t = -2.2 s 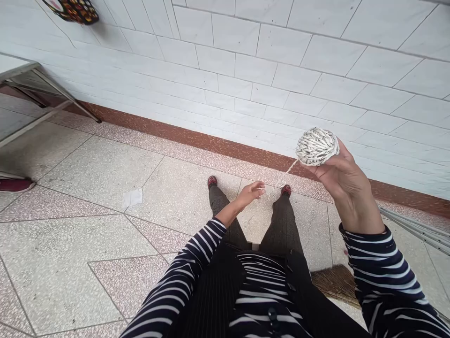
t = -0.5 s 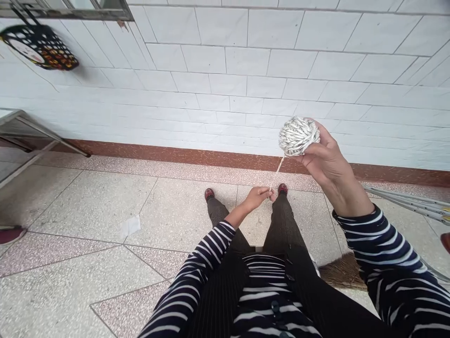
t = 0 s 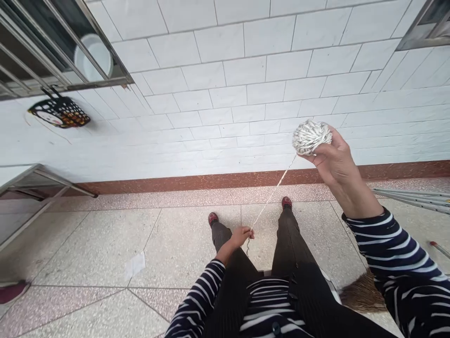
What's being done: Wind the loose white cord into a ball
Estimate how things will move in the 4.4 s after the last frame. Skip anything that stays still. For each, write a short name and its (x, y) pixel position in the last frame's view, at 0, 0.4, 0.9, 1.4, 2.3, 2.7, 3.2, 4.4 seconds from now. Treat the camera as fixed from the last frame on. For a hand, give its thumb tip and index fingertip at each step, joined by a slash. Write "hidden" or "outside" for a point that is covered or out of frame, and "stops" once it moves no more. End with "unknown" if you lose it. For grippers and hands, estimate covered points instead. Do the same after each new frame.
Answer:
ball of white cord: (311, 138) (266, 193) (294, 186) (325, 192) (279, 206) (270, 215) (276, 203) (284, 202)
left hand: (256, 232)/(255, 236) (264, 202)/(263, 191) (259, 241)/(261, 250) (236, 163)/(238, 166) (259, 213)/(259, 202) (271, 222)/(272, 223) (264, 244)/(264, 252) (276, 237)/(275, 248)
right hand: (309, 149)/(317, 125) (270, 200)/(268, 178) (294, 196)/(297, 176) (321, 207)/(332, 179) (280, 216)/(281, 196) (266, 226)/(271, 206) (271, 212)/(282, 198) (281, 210)/(289, 195)

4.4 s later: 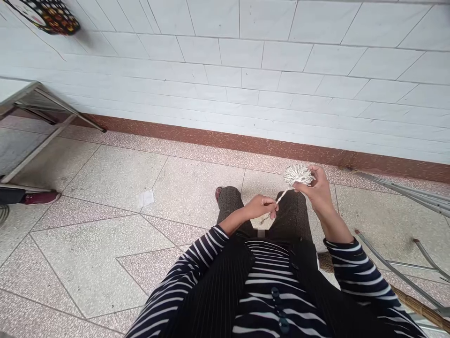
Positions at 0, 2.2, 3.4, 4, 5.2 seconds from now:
ball of white cord: (299, 176) (366, 219) (276, 211) (337, 215) (441, 184)
left hand: (278, 206)/(275, 215) (270, 135)/(274, 136) (258, 203)/(259, 206) (265, 197)/(263, 199) (251, 164)/(255, 160)
right hand: (293, 183)/(306, 170) (377, 217)/(338, 181) (286, 222)/(275, 193) (354, 226)/(326, 193) (410, 187)/(406, 150)

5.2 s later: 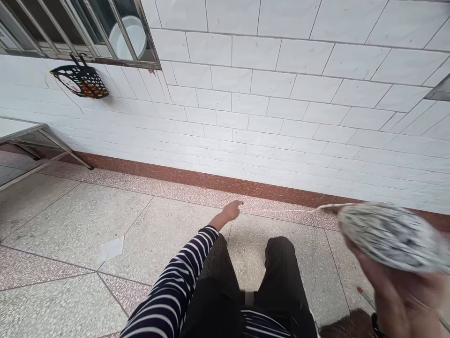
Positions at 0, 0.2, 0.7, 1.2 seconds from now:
ball of white cord: (394, 238) (282, 220) (294, 212) (266, 261)
left hand: (241, 210)/(246, 205) (267, 219)/(270, 208) (266, 253)/(265, 263) (262, 240)/(264, 244)
right hand: (371, 241)/(362, 205) (286, 230)/(285, 207) (286, 219)/(297, 204) (273, 273)/(267, 249)

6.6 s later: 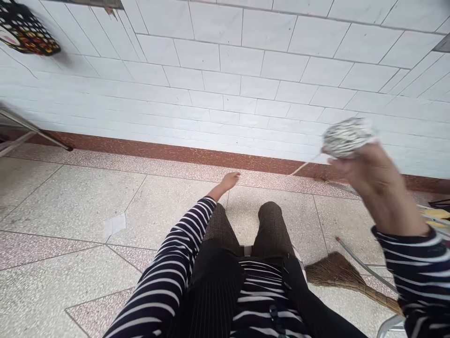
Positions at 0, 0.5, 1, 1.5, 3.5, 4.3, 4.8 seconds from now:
ball of white cord: (349, 137) (276, 158) (274, 175) (258, 217) hidden (295, 166) hidden
left hand: (240, 177)/(241, 175) (264, 178)/(265, 181) (255, 208)/(254, 218) (250, 202)/(251, 207) (241, 202)/(243, 204) (256, 198)/(258, 205) (247, 188)/(248, 191)
right hand: (345, 145)/(345, 129) (277, 165)/(278, 148) (269, 184)/(279, 169) (262, 227)/(256, 208) unknown

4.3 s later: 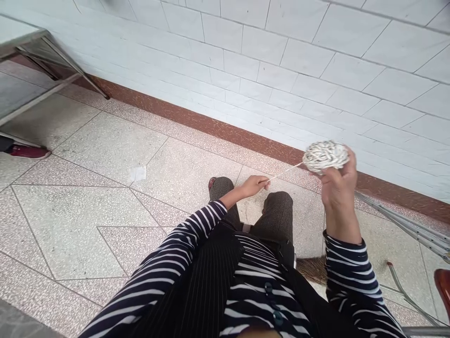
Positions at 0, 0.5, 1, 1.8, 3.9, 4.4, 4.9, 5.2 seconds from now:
ball of white cord: (326, 157) hidden hidden (293, 170) hidden hidden (410, 202) (304, 161)
left hand: (268, 182)/(268, 190) (260, 170)/(261, 174) (250, 176)/(252, 174) (269, 192)/(263, 199) (258, 161)/(260, 162) unknown

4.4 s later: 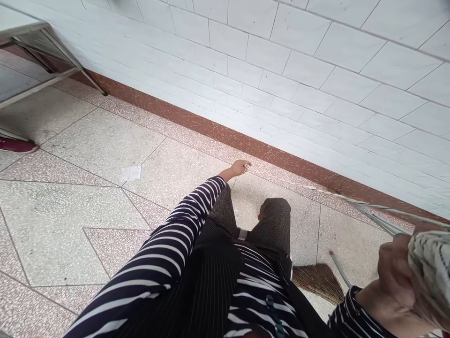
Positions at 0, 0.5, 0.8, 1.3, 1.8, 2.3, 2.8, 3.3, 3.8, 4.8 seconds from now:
ball of white cord: hidden (413, 214) (307, 168) (324, 185) (309, 197) (281, 209) (281, 198) (312, 188) (298, 193) (316, 197)

